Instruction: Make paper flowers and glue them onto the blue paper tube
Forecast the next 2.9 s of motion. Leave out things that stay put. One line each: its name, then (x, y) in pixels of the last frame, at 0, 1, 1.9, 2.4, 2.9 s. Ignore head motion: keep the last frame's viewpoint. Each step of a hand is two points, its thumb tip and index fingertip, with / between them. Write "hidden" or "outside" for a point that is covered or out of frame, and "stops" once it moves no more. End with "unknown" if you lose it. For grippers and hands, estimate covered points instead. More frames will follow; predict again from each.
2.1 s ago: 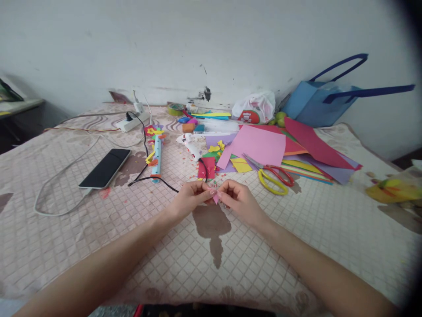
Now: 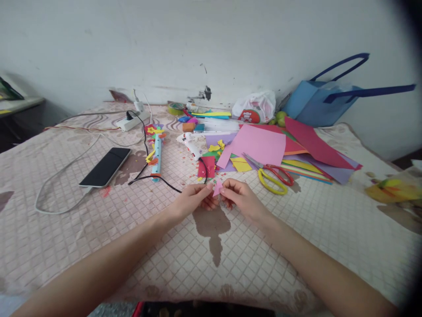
small pink paper piece: (218, 188) (214, 197) (215, 193) stops
left hand: (217, 185)/(217, 201) (218, 191)/(214, 197) (216, 190)/(211, 197) (217, 188)/(214, 193) (215, 188)/(210, 188)

